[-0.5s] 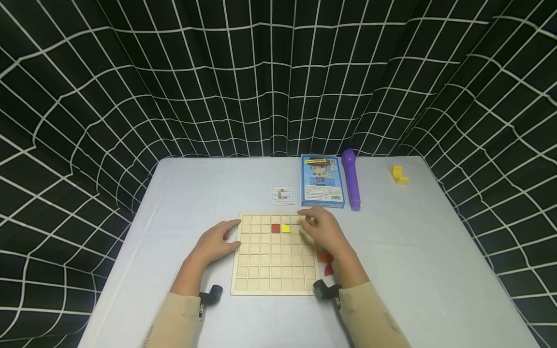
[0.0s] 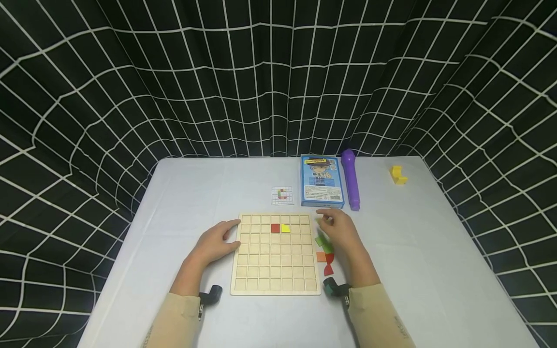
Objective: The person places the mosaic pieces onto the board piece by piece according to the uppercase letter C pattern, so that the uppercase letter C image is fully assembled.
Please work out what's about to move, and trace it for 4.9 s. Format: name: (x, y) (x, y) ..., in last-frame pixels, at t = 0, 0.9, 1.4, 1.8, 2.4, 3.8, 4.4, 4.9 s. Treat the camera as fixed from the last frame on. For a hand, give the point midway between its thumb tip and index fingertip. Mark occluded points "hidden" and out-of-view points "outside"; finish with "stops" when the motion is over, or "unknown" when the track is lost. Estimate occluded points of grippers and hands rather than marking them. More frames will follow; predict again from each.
yellow quarter-circle tile: hidden (323, 223) (320, 224) (316, 216) (292, 211) (265, 229) stops
right hand: (324, 217) (327, 225) (329, 225) (324, 216) (299, 211) (273, 230) (290, 223) (321, 226)

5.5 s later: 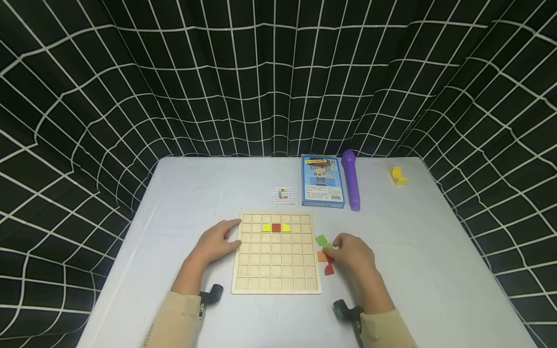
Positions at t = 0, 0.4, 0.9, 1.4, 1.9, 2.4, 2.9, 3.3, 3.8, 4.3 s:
green square tile: (328, 246) (329, 245) (334, 244) (335, 242) (326, 230) (304, 221) (273, 226) (265, 239) stops
right hand: (336, 252) (338, 253) (343, 249) (342, 244) (330, 232) (308, 223) (278, 227) (269, 241) (271, 243) (274, 240)

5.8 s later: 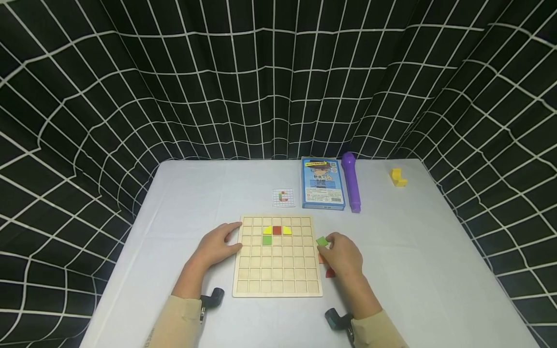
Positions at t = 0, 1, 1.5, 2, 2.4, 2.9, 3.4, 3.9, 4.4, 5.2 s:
green square tile: (322, 242) (290, 234) (267, 252) stops
right hand: (331, 246) (295, 237) (272, 253) (273, 254) (274, 256) (289, 256) (313, 254) (337, 260) (339, 259) (342, 256)

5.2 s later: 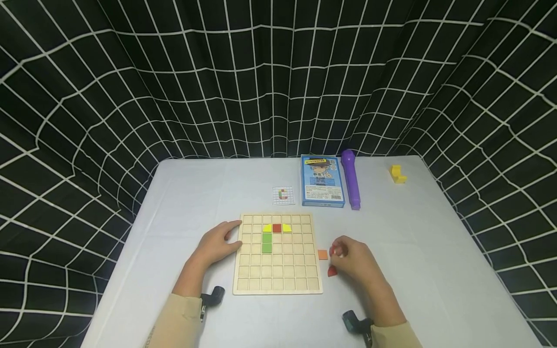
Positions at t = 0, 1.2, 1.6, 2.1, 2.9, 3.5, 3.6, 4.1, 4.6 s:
red quarter-circle tile: (336, 251) (309, 239) (288, 242) (267, 259) stops
right hand: (342, 254) (315, 241) (293, 246) (274, 262) (273, 262) (286, 259) (290, 258) (316, 252) (330, 254)

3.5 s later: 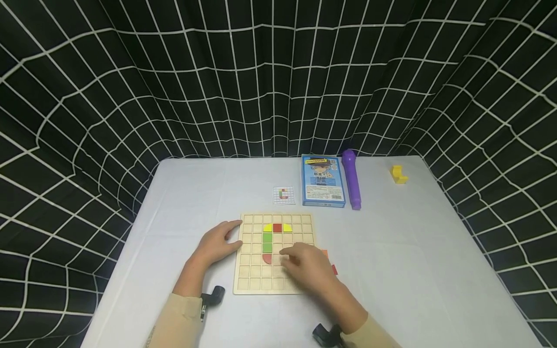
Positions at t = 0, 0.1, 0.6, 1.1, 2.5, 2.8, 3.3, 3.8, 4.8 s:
orange square tile: (326, 252) (326, 252) (326, 252) (324, 252) (282, 254) (279, 258) stops
right hand: (286, 259) (291, 258) (317, 252) (331, 254) (288, 256) (286, 260) (284, 261) (305, 264) (339, 269)

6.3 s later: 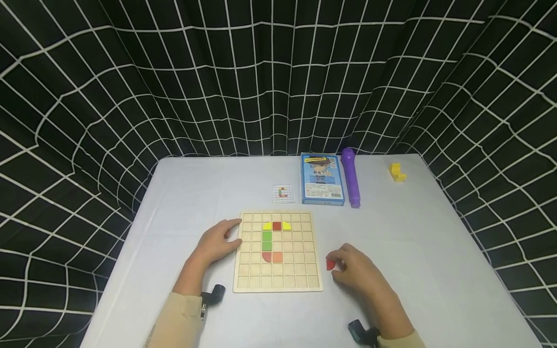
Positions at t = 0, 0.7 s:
red quarter-circle tile: (331, 264) (301, 253)
right hand: (338, 268) (306, 257)

